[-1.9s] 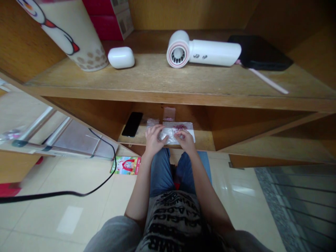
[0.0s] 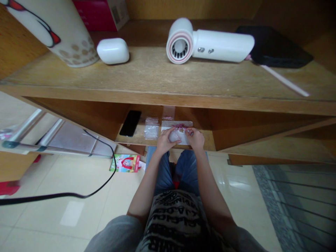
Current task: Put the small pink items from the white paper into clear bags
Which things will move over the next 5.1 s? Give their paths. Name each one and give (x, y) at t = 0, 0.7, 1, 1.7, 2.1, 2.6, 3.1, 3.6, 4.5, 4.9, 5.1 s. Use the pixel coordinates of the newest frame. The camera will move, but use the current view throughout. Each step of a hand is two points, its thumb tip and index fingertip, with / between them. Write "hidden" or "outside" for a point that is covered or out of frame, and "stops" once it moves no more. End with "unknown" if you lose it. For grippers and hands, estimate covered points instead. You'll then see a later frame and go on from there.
right hand: (187, 131)/(186, 130) (189, 130)/(189, 130) (188, 130)/(189, 129) (180, 135)/(180, 135) (190, 130)/(189, 130) (188, 129)/(188, 127) (185, 131)/(185, 131) (180, 134)/(179, 134) (188, 128)/(186, 126) stops

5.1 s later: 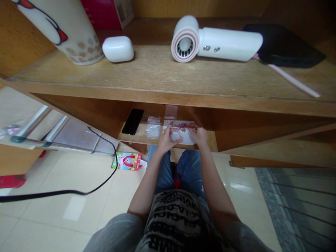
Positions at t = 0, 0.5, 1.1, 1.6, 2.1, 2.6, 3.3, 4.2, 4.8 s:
right hand: (189, 128)/(188, 128) (181, 134)/(180, 134) (190, 129)/(190, 128) (189, 128)/(189, 128) (189, 129)/(188, 128) (181, 134)/(180, 134) (186, 131)/(185, 130) (186, 131)/(185, 130) (181, 134)/(180, 135)

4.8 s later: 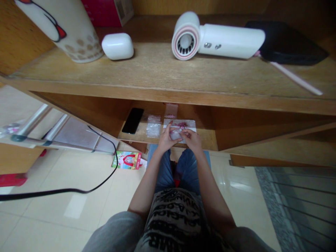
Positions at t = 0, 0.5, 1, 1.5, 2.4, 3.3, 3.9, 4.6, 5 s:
small clear zip bag: (175, 134) (175, 133) (174, 134) (181, 137) (182, 140) (180, 141) (180, 143) stops
left hand: (182, 140)/(173, 122) (180, 139)/(173, 124) (169, 129)/(166, 124) (175, 131)/(176, 132) (179, 132)/(179, 138) (174, 131)/(176, 135) (178, 133)/(178, 139) (180, 135)/(180, 139) (179, 135)/(180, 138)
right hand: (182, 133)/(181, 134) (180, 135)/(179, 136) (185, 134)/(184, 134) (189, 133)/(185, 130) (187, 131)/(184, 135) (188, 132)/(182, 133) (184, 133)/(184, 139) (181, 135)/(180, 136) (181, 134)/(180, 136)

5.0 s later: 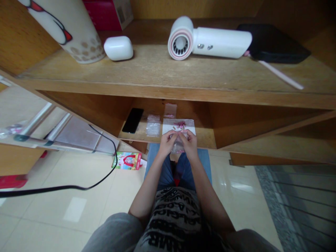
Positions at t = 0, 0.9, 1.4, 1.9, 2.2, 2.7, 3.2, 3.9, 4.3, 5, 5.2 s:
small clear zip bag: (178, 143) (172, 135) (172, 112) (170, 109) stops
small clear zip bag: (153, 125) (153, 125) (153, 125) (153, 125) (153, 125) (153, 125) (153, 125) (154, 127) (170, 133) (176, 133) (176, 133)
left hand: (178, 133)/(179, 136) (168, 127)/(170, 132) (159, 132)/(159, 130) (159, 132)/(159, 131) (159, 132)/(159, 131) (159, 134)/(159, 131) (158, 132)/(155, 128) (165, 133)/(166, 132) (170, 137)/(173, 136) (180, 139)/(176, 123) (180, 138)/(177, 123)
right hand: (179, 132)/(178, 134) (175, 136)/(175, 137) (177, 113)/(178, 114) (175, 109)/(174, 110) (176, 109)/(175, 109) (182, 125)/(182, 124) (184, 131)/(182, 130) (181, 131)/(180, 131) (179, 132)/(179, 133) stops

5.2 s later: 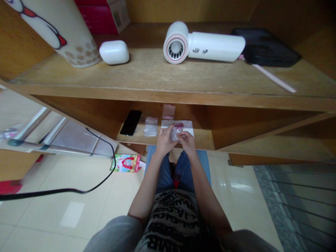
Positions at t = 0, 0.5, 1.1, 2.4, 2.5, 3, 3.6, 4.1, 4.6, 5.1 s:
right hand: (178, 135)/(178, 136) (178, 135)/(177, 136) (181, 128)/(181, 128) (186, 130)/(185, 129) (185, 129)/(185, 129) (185, 129)/(185, 129) (179, 135)/(178, 136) (184, 130)/(184, 128) stops

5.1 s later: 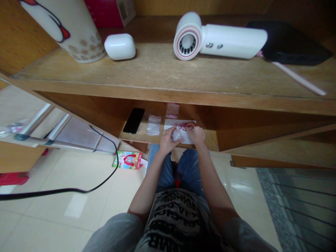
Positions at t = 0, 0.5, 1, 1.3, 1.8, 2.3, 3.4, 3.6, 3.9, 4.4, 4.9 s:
right hand: (186, 127)/(186, 126) (186, 128)/(186, 128) (184, 133)/(183, 134) (186, 131)/(185, 131) (190, 137)/(189, 133) (187, 134)/(186, 132) (181, 130)/(180, 128) (182, 131)/(180, 130) (183, 132)/(181, 131) (183, 130)/(182, 129) (181, 129)/(179, 128)

